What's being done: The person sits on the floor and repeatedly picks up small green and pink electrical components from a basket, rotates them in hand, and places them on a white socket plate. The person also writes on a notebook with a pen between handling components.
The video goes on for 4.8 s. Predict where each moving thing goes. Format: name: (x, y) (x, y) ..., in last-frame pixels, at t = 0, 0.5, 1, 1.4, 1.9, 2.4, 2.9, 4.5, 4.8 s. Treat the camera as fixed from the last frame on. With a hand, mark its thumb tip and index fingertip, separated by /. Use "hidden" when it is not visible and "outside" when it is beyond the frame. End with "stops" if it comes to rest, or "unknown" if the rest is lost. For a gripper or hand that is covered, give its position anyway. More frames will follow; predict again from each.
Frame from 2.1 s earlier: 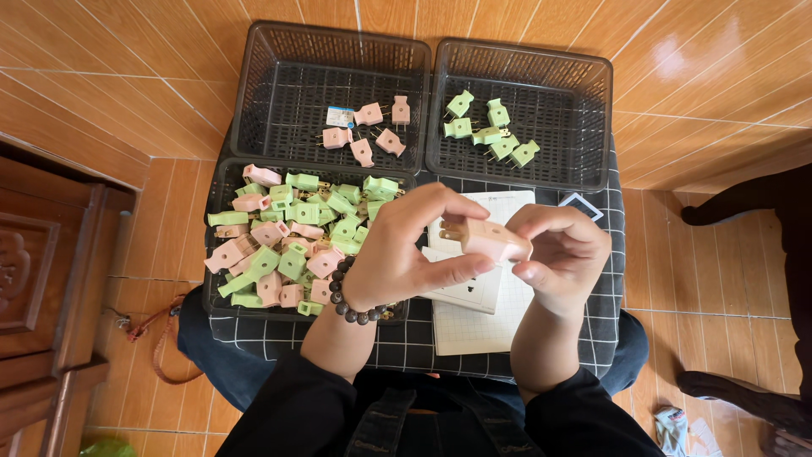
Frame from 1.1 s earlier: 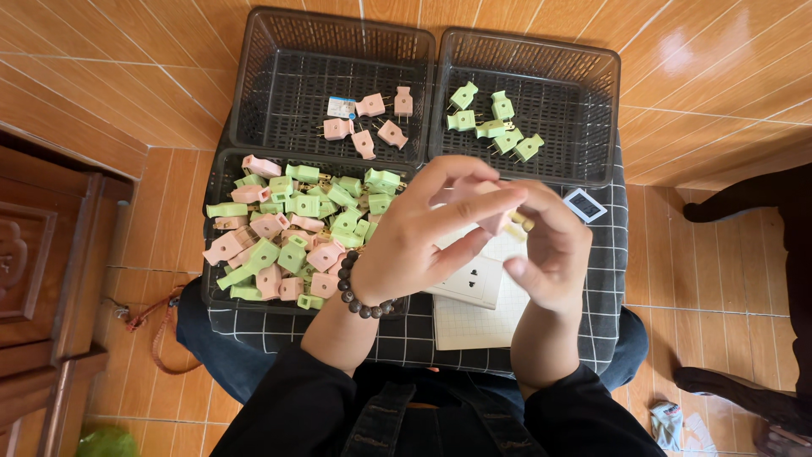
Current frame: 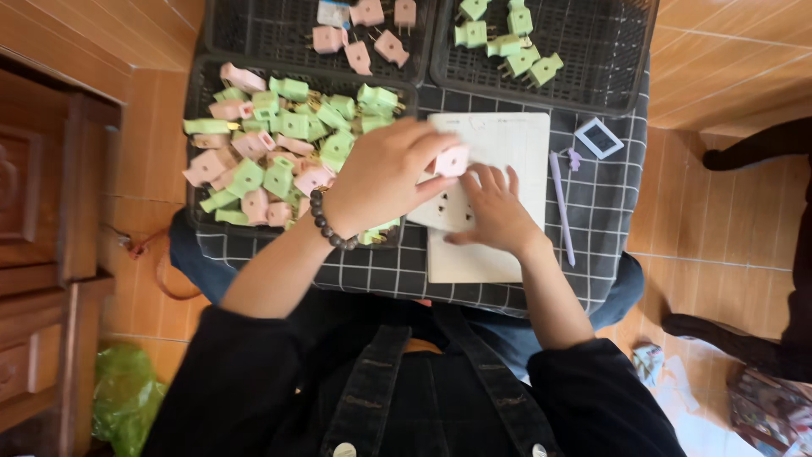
pink two-pin plug: (450, 160) (443, 185) (454, 179) (465, 174) (477, 167) (480, 174) (483, 179) hidden hidden
white socket plate: (450, 206) (463, 182) (465, 186) (465, 188) (466, 191) (454, 174) stops
left hand: (448, 176)/(455, 142) (441, 185)/(436, 175) (461, 176)/(456, 183) (457, 171)/(455, 169) (470, 178)/(483, 176) (497, 168)/(500, 162) (477, 177)/(488, 157) (440, 175)/(448, 151) (495, 177)/(490, 176)
right hand: (447, 242)/(459, 173) (451, 214)/(461, 149) (450, 213)/(464, 157) (448, 211)/(463, 157) (448, 210)/(469, 150) (453, 210)/(492, 129) (455, 209)/(474, 151) stops

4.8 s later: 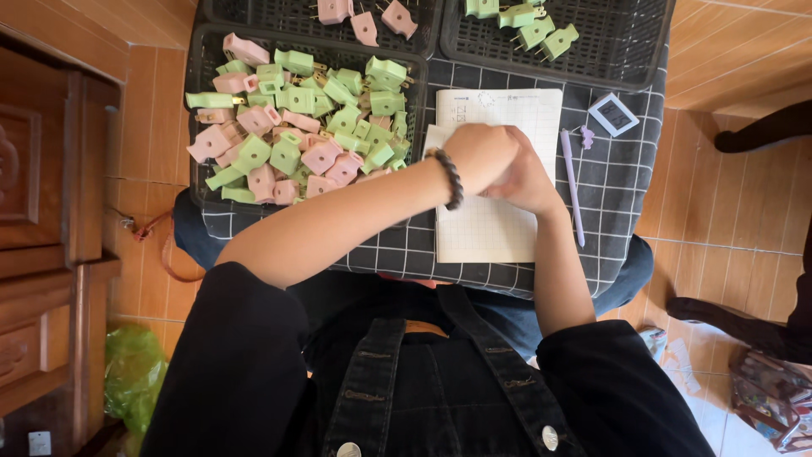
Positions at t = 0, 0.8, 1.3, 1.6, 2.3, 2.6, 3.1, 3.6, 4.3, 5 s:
pink two-pin plug: hidden (488, 126) outside (395, 46) stops
white socket plate: (462, 156) (461, 164) (466, 160) (460, 164) (461, 183) stops
lilac pen with charm: (574, 188) (574, 188) (574, 188) (574, 188) (579, 183) (680, 176) (533, 138) (528, 124) (522, 121) (551, 130)
left hand: (504, 158)/(499, 157) (505, 155)/(492, 123) outside (487, 195)/(499, 146) (490, 286)/(510, 276) (481, 282)/(519, 277) (494, 282)/(521, 276) stops
right hand: (468, 190)/(485, 133) (465, 192)/(484, 135) (466, 192)/(478, 136) (477, 205)/(491, 142) (569, 220)/(572, 217) (588, 170)/(604, 174) (482, 119)/(472, 126) (474, 102)/(485, 111) (477, 102)/(481, 113) (502, 102)/(508, 110)

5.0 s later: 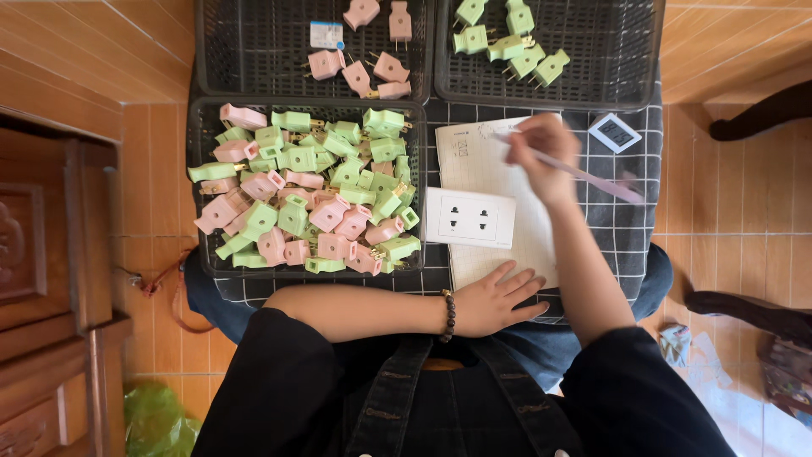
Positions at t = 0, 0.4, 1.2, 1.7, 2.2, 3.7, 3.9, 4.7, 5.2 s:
pink two-pin plug: (327, 213) (327, 213) (336, 203) (345, 194) (596, 233) (579, 221) (578, 216) (585, 233) (561, 226)
lilac pen with charm: (567, 169) (619, 191) (583, 201) (589, 211) stops
left hand: (519, 313)/(546, 304) (524, 316)/(551, 304) (379, 220)/(384, 197) (344, 184)/(355, 156) (566, 238)/(587, 226) (564, 218)/(565, 188) (562, 216)/(568, 179) (591, 262)/(606, 196) (567, 245)/(592, 203)
right hand: (507, 136)/(514, 142) (586, 205)/(610, 238) (579, 209)/(590, 232) (598, 204)/(611, 221) (591, 260)/(643, 190) (574, 260)/(597, 199) (574, 258)/(600, 200) (572, 238)/(561, 176) (588, 232)/(595, 191)

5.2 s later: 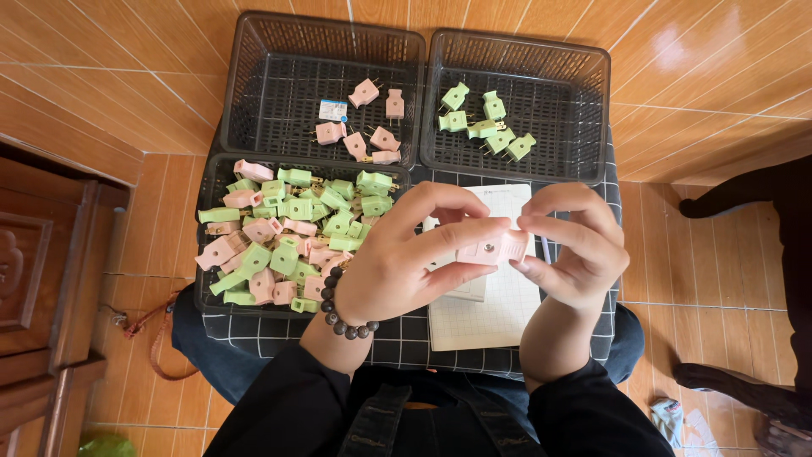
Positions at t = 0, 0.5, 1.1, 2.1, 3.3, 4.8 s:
pink two-pin plug: (491, 248) (490, 253) (490, 248) (497, 245) (495, 260) (507, 229)
left hand: (496, 263)/(503, 223) (499, 276)/(481, 243) (495, 260)/(496, 224) (493, 271)/(484, 217) (502, 266)/(510, 241) (486, 251)/(488, 232)
right hand: (518, 257)/(523, 225) (522, 266)/(514, 254) (507, 255)/(519, 225) (526, 265)/(526, 232) (477, 251)/(485, 203) (525, 238)/(535, 215)

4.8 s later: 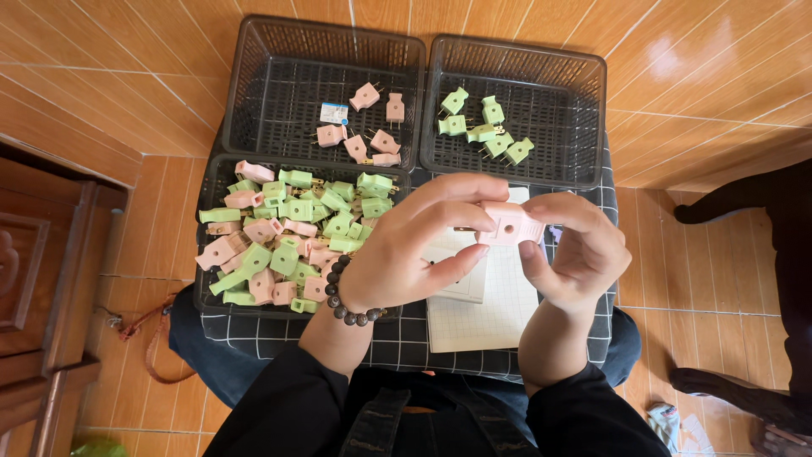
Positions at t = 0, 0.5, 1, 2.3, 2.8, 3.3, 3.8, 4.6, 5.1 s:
pink two-pin plug: (509, 226) (503, 249) (516, 239) (506, 241) (512, 239) (502, 247) (506, 242) (515, 238) (506, 236)
left hand: (489, 247)/(491, 228) (514, 265)/(514, 237) (495, 270)/(486, 208) (494, 267)/(490, 202) (489, 242)/(497, 224) (512, 250)/(513, 220) (498, 239)/(518, 207) (485, 263)/(483, 199) (482, 229)/(499, 198)
right hand: (526, 236)/(535, 214) (502, 241)/(507, 210) (542, 265)/(544, 225) (530, 262)/(540, 228) (531, 251)/(539, 245) (519, 224)/(510, 200) (495, 253)/(526, 217) (532, 264)/(532, 219) (511, 259)/(533, 233)

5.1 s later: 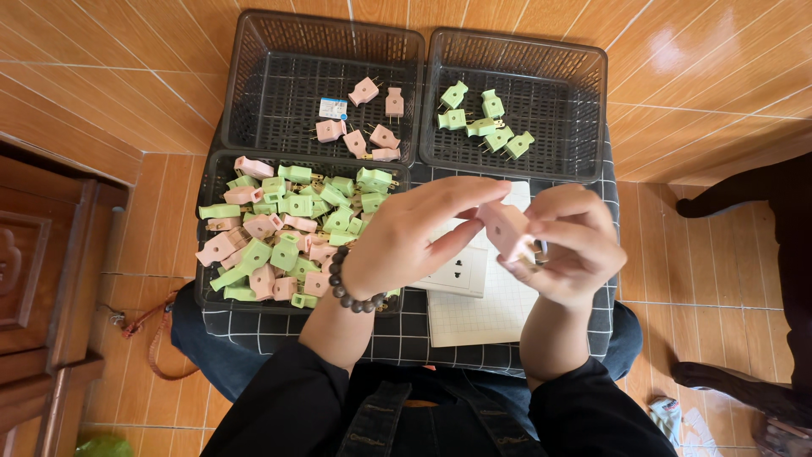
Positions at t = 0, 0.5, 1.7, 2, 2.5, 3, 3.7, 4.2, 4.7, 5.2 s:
pink two-pin plug: (505, 230) (514, 222) (488, 234) (489, 241) (492, 231) (505, 225) (506, 243) (442, 230) hidden hidden
left hand: (481, 223)/(497, 191) (485, 239)/(480, 181) (502, 250)/(505, 202) (502, 277)/(490, 220) (500, 248)/(506, 219) (496, 251)/(498, 207) (508, 270)/(518, 215) (444, 249)/(448, 211) (430, 268)/(423, 256) (438, 263)/(440, 236)
right hand: (510, 253)/(532, 226) (524, 246)/(542, 203) (520, 250)/(520, 218) (523, 261)/(517, 232) (532, 252)/(528, 213) (518, 241)/(531, 220) (510, 250)/(503, 210) (464, 263)/(463, 215) (455, 290)/(443, 237) (460, 284)/(451, 228)

